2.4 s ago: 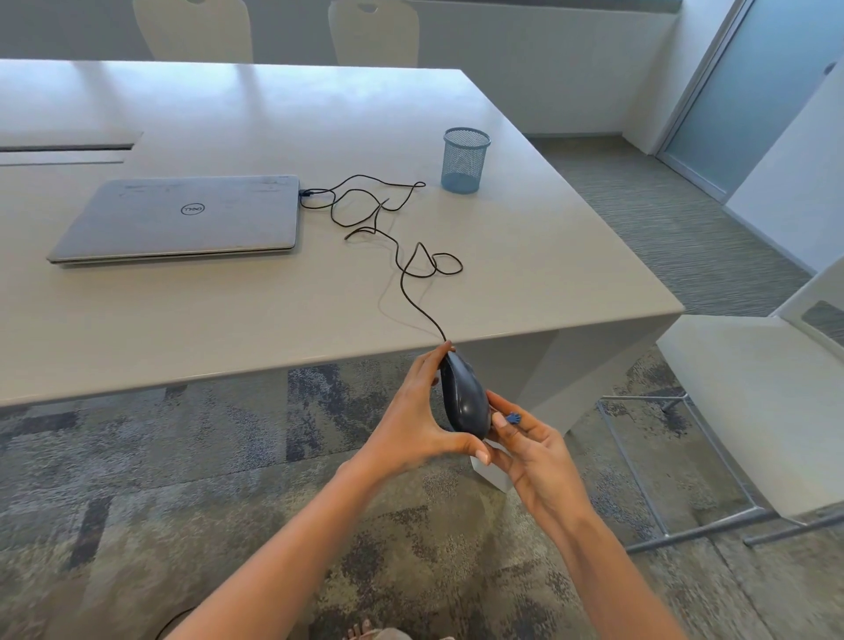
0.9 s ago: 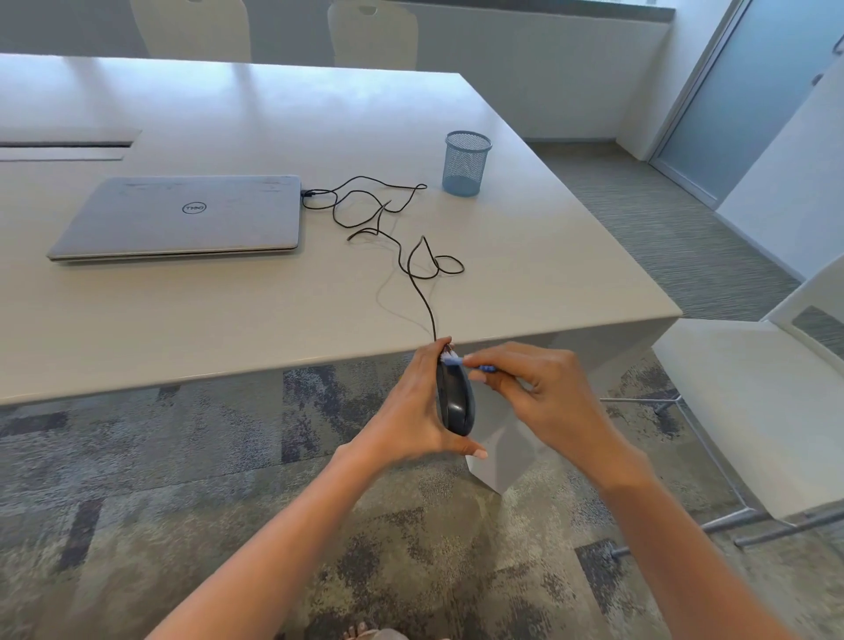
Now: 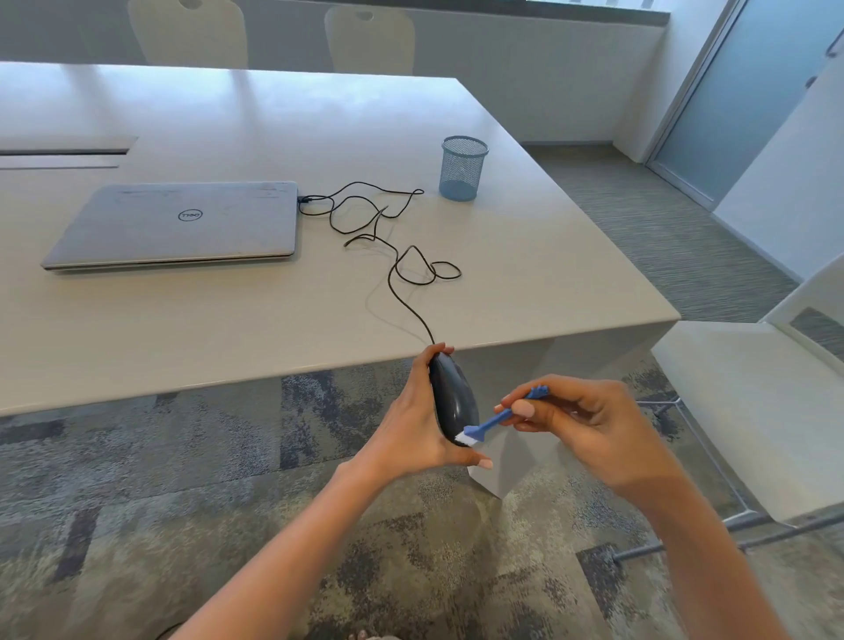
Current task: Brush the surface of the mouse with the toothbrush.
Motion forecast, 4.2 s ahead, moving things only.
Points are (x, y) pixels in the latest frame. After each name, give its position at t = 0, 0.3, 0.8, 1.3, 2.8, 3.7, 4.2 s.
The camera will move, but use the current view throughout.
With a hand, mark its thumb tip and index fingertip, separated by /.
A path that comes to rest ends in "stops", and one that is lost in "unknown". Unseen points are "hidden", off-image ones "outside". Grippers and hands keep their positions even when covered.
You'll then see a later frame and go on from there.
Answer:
black wired mouse: (452, 397) (460, 402) (459, 407) (466, 407) (467, 393) (472, 396) (474, 404)
blue toothbrush: (502, 416) (524, 364) (514, 384) (532, 369) (503, 351) (520, 412) (518, 415)
left hand: (493, 464)/(451, 343) (496, 472)/(454, 347) (499, 474)/(447, 344) (506, 468)/(454, 347) (505, 453)/(449, 335) (512, 460)/(450, 338) (511, 460)/(457, 351)
right hand: (520, 412)/(501, 404) (540, 356)/(531, 348) (535, 369)/(522, 368) (539, 360)/(532, 363) (514, 354)/(502, 346) (516, 399)/(506, 419) (518, 399)/(500, 420)

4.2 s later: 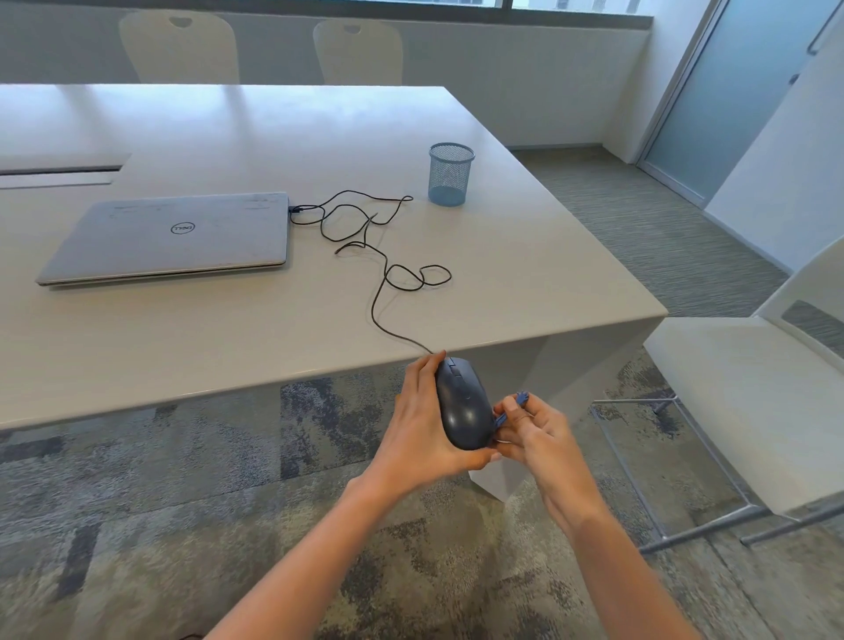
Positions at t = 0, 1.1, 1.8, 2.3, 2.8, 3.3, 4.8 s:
black wired mouse: (464, 404) (434, 407) (434, 401) (435, 402) (444, 403) (445, 404) (446, 388)
blue toothbrush: (508, 413) (469, 368) (487, 388) (515, 401) (528, 396) (512, 387) (522, 322)
left hand: (501, 458)/(446, 352) (478, 462)/(424, 356) (479, 452)/(428, 351) (481, 451)/(426, 348) (481, 461)/(429, 343) (477, 465)/(430, 353) (476, 441)/(427, 336)
right hand: (507, 398)/(490, 418) (493, 358)/(488, 360) (512, 373)/(504, 378) (532, 386)/(524, 391) (550, 381)/(542, 384) (526, 373)/(520, 376) (535, 315)/(527, 310)

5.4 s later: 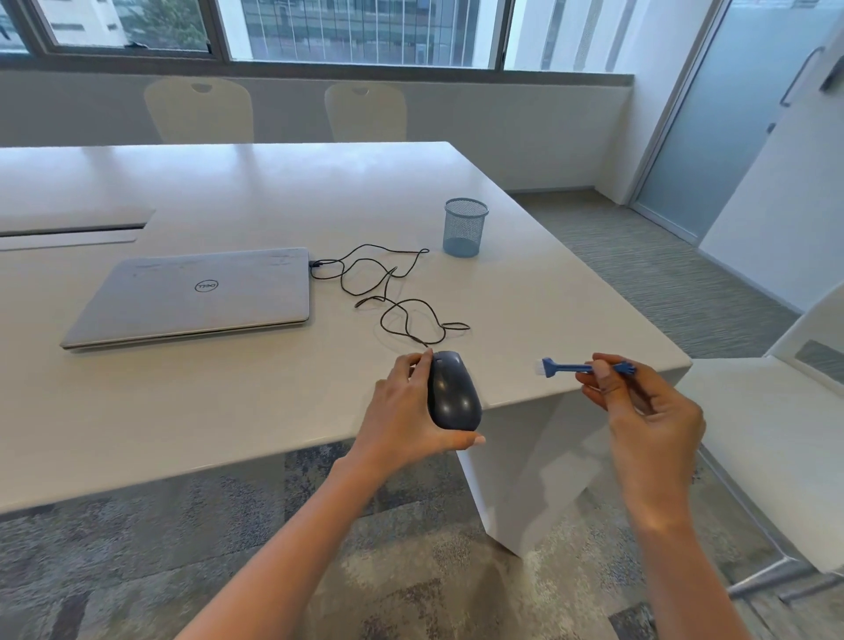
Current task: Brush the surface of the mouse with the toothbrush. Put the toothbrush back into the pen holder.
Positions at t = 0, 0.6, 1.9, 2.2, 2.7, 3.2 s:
black wired mouse: (454, 391) (455, 352) (434, 295) (434, 297) (434, 296) (438, 306)
blue toothbrush: (585, 368) (565, 305) (472, 200) (471, 208) (469, 200) (469, 200)
left hand: (485, 441)/(431, 351) (476, 390)/(440, 321) (463, 322)/(415, 269) (463, 323)/(418, 275) (460, 322)/(417, 273) (464, 331)/(423, 281)
right hand: (602, 362)/(601, 353) (595, 312)/(593, 304) (478, 184)/(476, 191) (477, 193)/(480, 194) (469, 229)/(467, 233) (448, 289)/(446, 297)

